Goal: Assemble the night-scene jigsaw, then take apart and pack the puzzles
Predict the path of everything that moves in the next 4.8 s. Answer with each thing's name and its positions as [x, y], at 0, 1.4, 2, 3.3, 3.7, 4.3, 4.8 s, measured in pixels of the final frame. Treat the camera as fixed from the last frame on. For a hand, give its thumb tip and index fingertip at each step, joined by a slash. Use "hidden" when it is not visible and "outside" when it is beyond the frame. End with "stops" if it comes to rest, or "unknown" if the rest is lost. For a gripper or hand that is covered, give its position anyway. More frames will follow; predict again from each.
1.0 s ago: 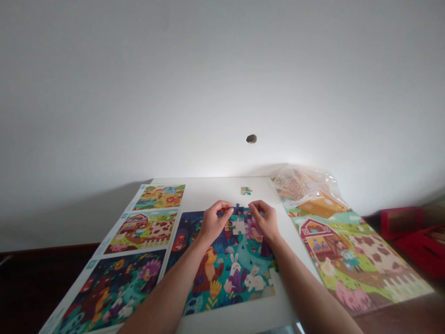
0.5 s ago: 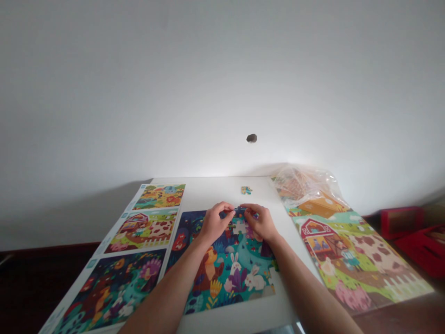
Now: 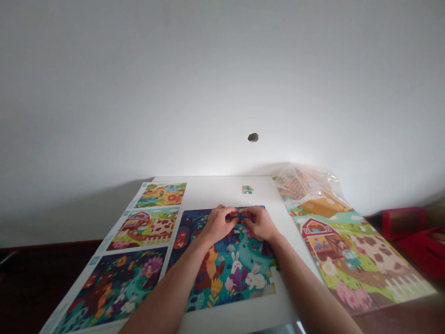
green and teal puzzle piece: [248, 189] [248, 189] [248, 189] [248, 192] [251, 197] stops
left hand: [236, 219]/[239, 213] [238, 224]/[239, 221] stops
right hand: [247, 220]/[241, 214] [249, 220]/[242, 214] [254, 217]/[245, 217] [248, 208]/[248, 196] [254, 204]/[252, 196] stops

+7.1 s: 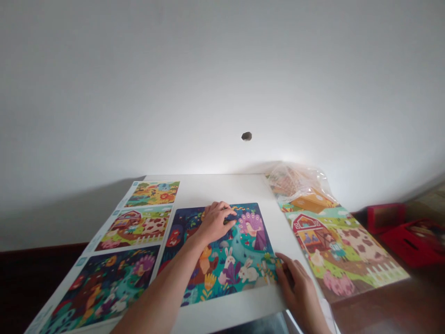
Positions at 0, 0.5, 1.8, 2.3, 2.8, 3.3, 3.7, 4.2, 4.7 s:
night-scene jigsaw puzzle: [217, 250] [217, 250] [217, 250] [219, 242] [222, 233] stops
clear plastic bag: [302, 181] [302, 181] [302, 181] [302, 181] [302, 181] [319, 152] [221, 192] [221, 197] [216, 184]
left hand: [233, 221]/[235, 216] [233, 221]/[236, 217] [230, 235]/[238, 228] [213, 262]/[215, 237] [217, 252]/[217, 230] [216, 251]/[216, 229] [209, 200]/[212, 199] [198, 197]/[200, 204] [195, 195]/[191, 201]
right hand: [279, 267]/[276, 256] [280, 263]/[277, 255] [247, 275]/[245, 246] [240, 261]/[240, 234] [275, 211]/[274, 200] [324, 160]/[324, 161] [250, 191]/[243, 199] [251, 193]/[248, 199] [245, 198]/[259, 186]

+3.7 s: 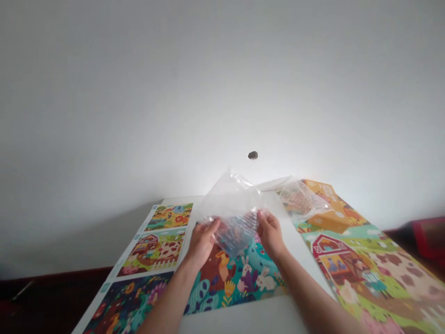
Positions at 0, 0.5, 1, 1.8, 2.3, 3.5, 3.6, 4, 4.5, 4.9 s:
night-scene jigsaw puzzle: [234, 259] [234, 259] [234, 259] [237, 267] [244, 280] [239, 280] stops
clear plastic bag: [232, 212] [233, 216] [227, 203] [212, 203] [219, 205] stops
large stack of puzzle pieces: hidden hidden hidden hidden hidden [218, 234] [214, 231] [221, 233] [208, 229] [213, 238]
left hand: [220, 221]/[224, 220] [211, 218]/[213, 225] [208, 216]/[205, 222] [199, 218]/[193, 213] [208, 225]/[201, 234] [221, 236]/[222, 232] [218, 233]/[220, 229] [229, 238]/[230, 228] [208, 223]/[209, 219] [216, 228]/[214, 221]
right hand: [261, 211]/[255, 218] [263, 212]/[261, 219] [257, 218]/[270, 204] [265, 241]/[259, 222] [230, 243]/[231, 228] [230, 233]/[222, 228] [233, 234]/[222, 226] [233, 228]/[224, 225] [229, 256]/[229, 244] [228, 243]/[230, 242]

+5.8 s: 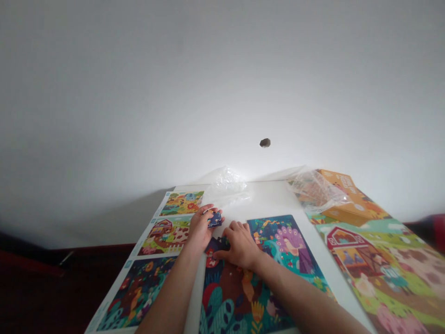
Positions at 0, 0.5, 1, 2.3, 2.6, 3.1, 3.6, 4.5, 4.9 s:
large stack of puzzle pieces: [216, 219] [223, 230] [221, 231] [222, 218] [226, 219] [229, 226] [234, 231] [244, 259] [243, 253]
small bunch of puzzle pieces: hidden hidden hidden hidden hidden [255, 226] [254, 217] [266, 204] [270, 209]
left hand: [216, 214]/[212, 206] [227, 213]/[229, 214] [226, 212]/[231, 217] [223, 214]/[224, 205] [224, 216]/[227, 204] [226, 215]/[238, 212] [234, 226]/[241, 214] [245, 258]/[258, 255] [246, 251]/[257, 242]
right hand: [213, 254]/[224, 241] [226, 238]/[230, 240] [228, 250]/[228, 253] [256, 230]/[255, 216] [259, 242]/[256, 218] [256, 233]/[257, 228] [251, 218]/[257, 224] [265, 201]/[264, 208] [270, 202]/[269, 210]

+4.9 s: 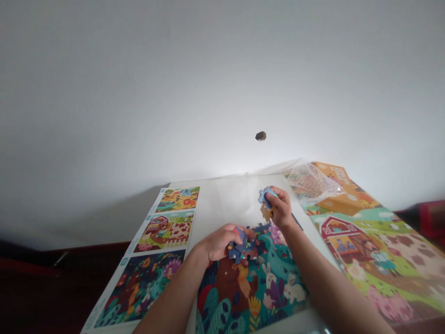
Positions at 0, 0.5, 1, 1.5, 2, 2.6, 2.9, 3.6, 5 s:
large stack of puzzle pieces: [240, 246] [238, 235] [238, 235] [240, 238] [236, 227] [232, 225] [240, 261] [237, 252] [237, 255]
small bunch of puzzle pieces: [266, 201] [251, 216] [262, 212] [254, 215] hidden hidden hidden hidden hidden
small bunch of puzzle pieces: hidden hidden hidden hidden hidden hidden hidden [285, 210] [263, 223]
left hand: [243, 243]/[254, 234] [241, 220]/[248, 217] [244, 221]/[244, 221] [243, 218]/[248, 220] [232, 208]/[244, 213] [236, 218]/[237, 213] [248, 267]/[253, 262] [245, 254]/[250, 250] [246, 255]/[251, 251]
right hand: [266, 195]/[265, 203] [252, 205]/[255, 214] [269, 193]/[272, 206] [257, 200]/[259, 211] [237, 216]/[239, 219] [255, 255]/[251, 216] [249, 246]/[251, 219] [285, 211]/[290, 213] [260, 224]/[264, 224]

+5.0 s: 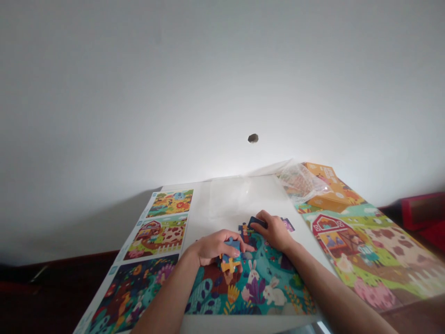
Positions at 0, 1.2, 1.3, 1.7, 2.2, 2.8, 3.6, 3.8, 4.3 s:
large stack of puzzle pieces: [231, 256] [231, 266] [230, 268] [229, 272] [229, 272] [242, 259] [241, 251] stops
small bunch of puzzle pieces: [257, 224] [262, 218] [261, 219] [262, 219] [265, 215] [248, 216] [242, 224] [241, 225] [242, 228]
left hand: [241, 256]/[245, 252] [240, 276]/[250, 273] [240, 278]/[250, 276] [238, 284]/[255, 281] [238, 282]/[257, 270] [255, 262]/[261, 239] [250, 253]/[253, 235] [251, 245]/[253, 230] [250, 241]/[251, 224]
right hand: [254, 224]/[258, 224] [259, 216]/[264, 219] [259, 216]/[265, 219] [260, 217]/[266, 219] [262, 214]/[268, 217] [249, 210]/[253, 214] [243, 221]/[240, 210] [242, 224]/[239, 212] [244, 225]/[244, 224]

